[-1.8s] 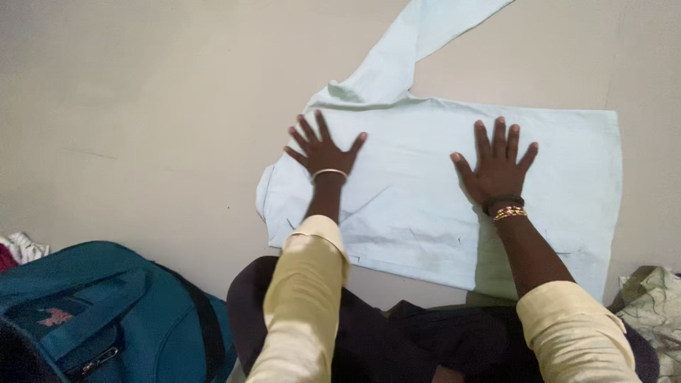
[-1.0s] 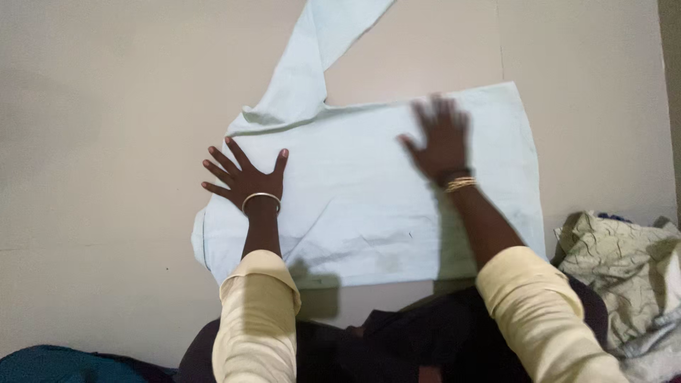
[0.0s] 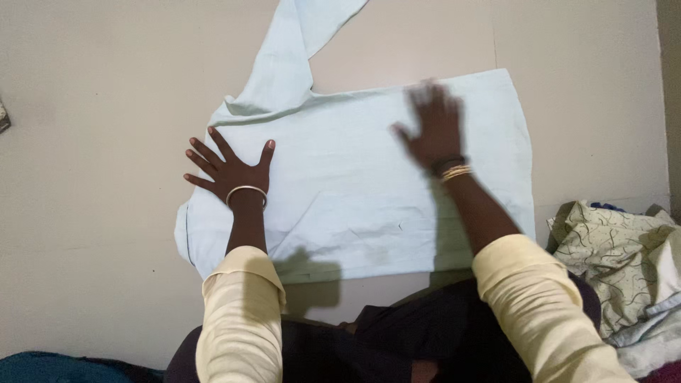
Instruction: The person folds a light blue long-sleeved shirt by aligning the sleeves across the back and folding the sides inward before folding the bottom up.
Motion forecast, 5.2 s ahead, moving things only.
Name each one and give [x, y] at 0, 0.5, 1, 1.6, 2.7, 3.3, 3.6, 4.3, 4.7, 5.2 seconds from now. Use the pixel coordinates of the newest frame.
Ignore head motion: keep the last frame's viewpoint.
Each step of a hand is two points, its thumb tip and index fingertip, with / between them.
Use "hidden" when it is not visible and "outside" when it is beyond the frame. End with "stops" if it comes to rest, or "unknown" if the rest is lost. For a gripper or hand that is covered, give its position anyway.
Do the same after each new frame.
light blue long-sleeved shirt: [358, 179] [358, 179] [358, 179] [358, 179] [358, 179] [358, 179] [358, 179] [368, 178] [382, 207] [381, 231]
left hand: [273, 143]/[207, 129] [274, 141]/[208, 120] [283, 243]/[277, 251] [204, 224]/[204, 231] [262, 198]/[250, 179] [261, 180]/[241, 152] [246, 153]/[228, 131] [221, 128]/[218, 125] [217, 165]/[213, 158] [216, 210]/[216, 213]
right hand: [393, 129]/[411, 89] [479, 109]/[511, 79] [451, 217]/[457, 207] [446, 214]/[446, 220] [466, 185]/[484, 169] [477, 140]/[504, 121] [484, 116]/[506, 106] [495, 98]/[504, 94] [523, 125]/[534, 114] [530, 171]/[522, 163]

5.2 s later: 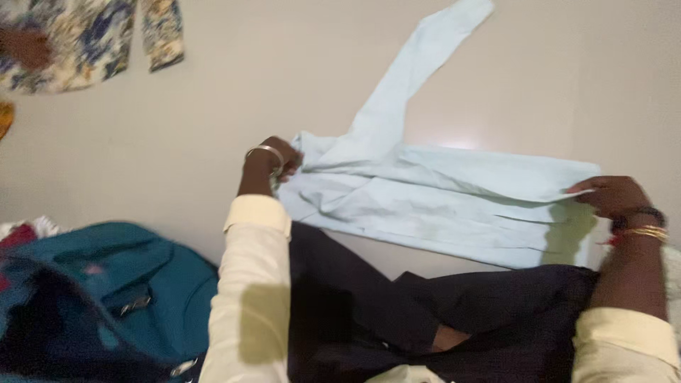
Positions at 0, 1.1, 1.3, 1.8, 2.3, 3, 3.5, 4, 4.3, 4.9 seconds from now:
left hand: [301, 157]/[300, 160] [298, 144]/[300, 137] [297, 142]/[299, 132] [302, 136]/[307, 122] [311, 134]/[303, 125] [327, 163]/[320, 152] [320, 167]/[315, 156] [289, 125]/[296, 112] [289, 128]/[295, 116] [299, 121]/[299, 120]
right hand: [578, 200]/[571, 192] [573, 177]/[587, 180] [584, 175]/[597, 182] [584, 175]/[589, 189] [565, 177]/[584, 170] [517, 207]/[526, 192] [521, 218]/[523, 216] [517, 194]/[561, 155] [520, 193]/[569, 145] [508, 201]/[556, 149]

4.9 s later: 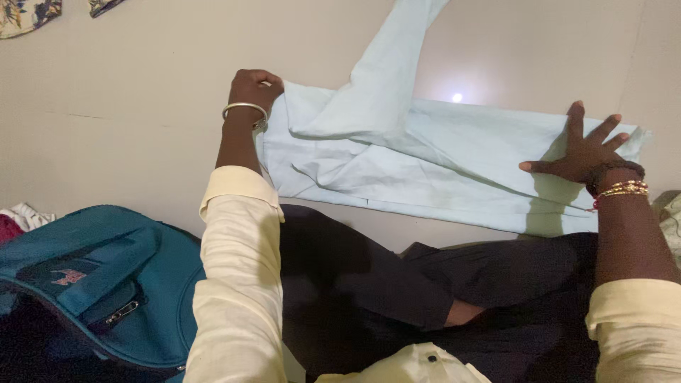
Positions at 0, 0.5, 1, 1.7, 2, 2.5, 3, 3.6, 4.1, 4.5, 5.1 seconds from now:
light blue long-sleeved shirt: [441, 159] [437, 160] [442, 167] [425, 156] [430, 164] [428, 165] [427, 167] [425, 165] [430, 165] [429, 169] [437, 174]
left hand: [282, 87]/[281, 86] [288, 93]/[285, 90] [307, 91]/[298, 77] [391, 116]/[378, 106] [386, 112]/[380, 107] [381, 107]/[377, 102] [378, 106]/[378, 104] [384, 113]/[371, 104] [384, 111]/[368, 101] [378, 110]/[367, 98] [389, 124]/[386, 66]
right hand: [523, 170]/[581, 107] [520, 172]/[575, 109] [477, 164]/[528, 108] [441, 4]/[449, 0] [412, 20]/[418, 9] [427, 10]/outside outside [521, 99]/[516, 99] [488, 68]/[499, 44] [489, 74]/[504, 61] outside

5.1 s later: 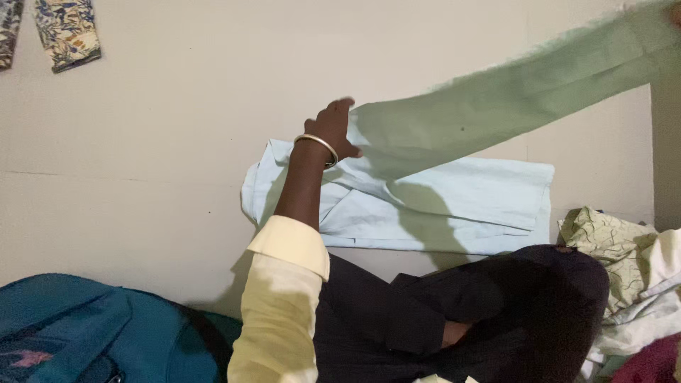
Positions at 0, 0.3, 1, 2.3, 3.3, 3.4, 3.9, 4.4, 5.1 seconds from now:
light blue long-sleeved shirt: [400, 196] [397, 199] [408, 199] [413, 190] [407, 194] [409, 193] [413, 190] [410, 191] [415, 181]
left hand: [360, 156]/[351, 101] [365, 155]/[370, 113] [309, 160]/[320, 156] [300, 142]/[299, 134] [302, 166]/[303, 174] [297, 165]/[298, 173] [259, 130]/[251, 131] [250, 123]/[236, 136] [244, 113]/[248, 108]
right hand: [611, 93]/[632, 91] [601, 119]/[616, 122] [545, 181]/[563, 195] [507, 177]/[518, 175] [501, 185]/[509, 183] [504, 193]/[507, 183] [513, 166]/[521, 162] [516, 154]/[529, 150] [533, 146]/[540, 149]

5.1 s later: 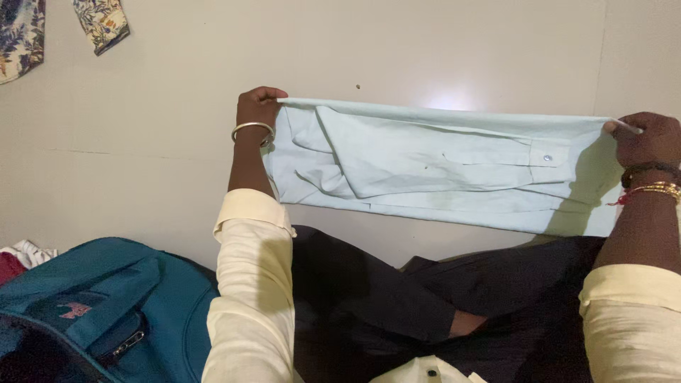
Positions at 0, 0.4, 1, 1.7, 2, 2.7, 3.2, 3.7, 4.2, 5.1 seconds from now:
light blue long-sleeved shirt: [438, 165] [441, 164] [442, 165] [438, 158] [428, 148] stops
left hand: [279, 102]/[283, 98] [281, 111]/[275, 119] [297, 133]/[287, 141] [278, 90]/[276, 89] [379, 123]/[367, 83] [386, 163]/[370, 94] [384, 161]/[366, 92] [390, 162]/[367, 94] [396, 120]/[381, 85] [368, 121]/[340, 63]
right hand: [609, 128]/[620, 131] [609, 126]/[626, 127] [612, 131]/[627, 130] [619, 125]/[620, 123] [536, 116]/[563, 90] [516, 127]/[569, 94] [537, 115]/[590, 95] [512, 126]/[557, 99] [479, 147]/[513, 107] [479, 148]/[514, 105]

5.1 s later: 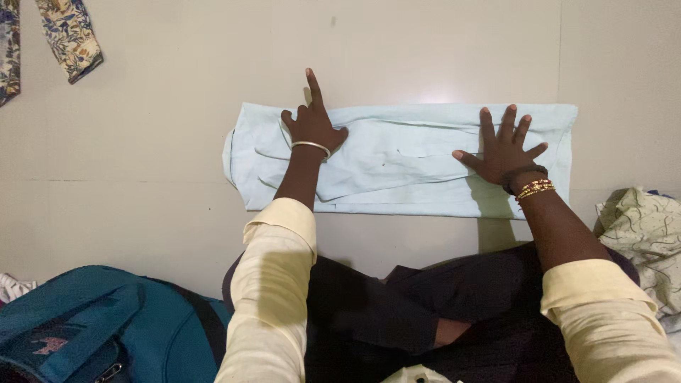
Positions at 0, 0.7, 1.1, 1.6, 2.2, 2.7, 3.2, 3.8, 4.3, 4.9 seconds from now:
light blue long-sleeved shirt: [402, 160] [402, 160] [402, 160] [402, 160] [384, 170] [384, 160] [365, 145] [383, 126] [409, 101] [421, 127]
left hand: [343, 132]/[311, 75] [394, 160]/[368, 107] [359, 140]/[319, 94] [378, 160]/[334, 111] [367, 169]/[312, 117] [364, 152]/[299, 117] [373, 143]/[304, 123] [373, 135]/[343, 68] [402, 136]/[402, 79] [379, 248]/[364, 229]
right hand: [453, 155]/[486, 112] [451, 156]/[481, 112] [460, 135]/[503, 102] [470, 138]/[499, 111] [458, 177]/[511, 133] [456, 186]/[510, 143] [455, 181]/[488, 142] [446, 229]/[457, 217] [448, 214]/[475, 214] [446, 234]/[457, 199]

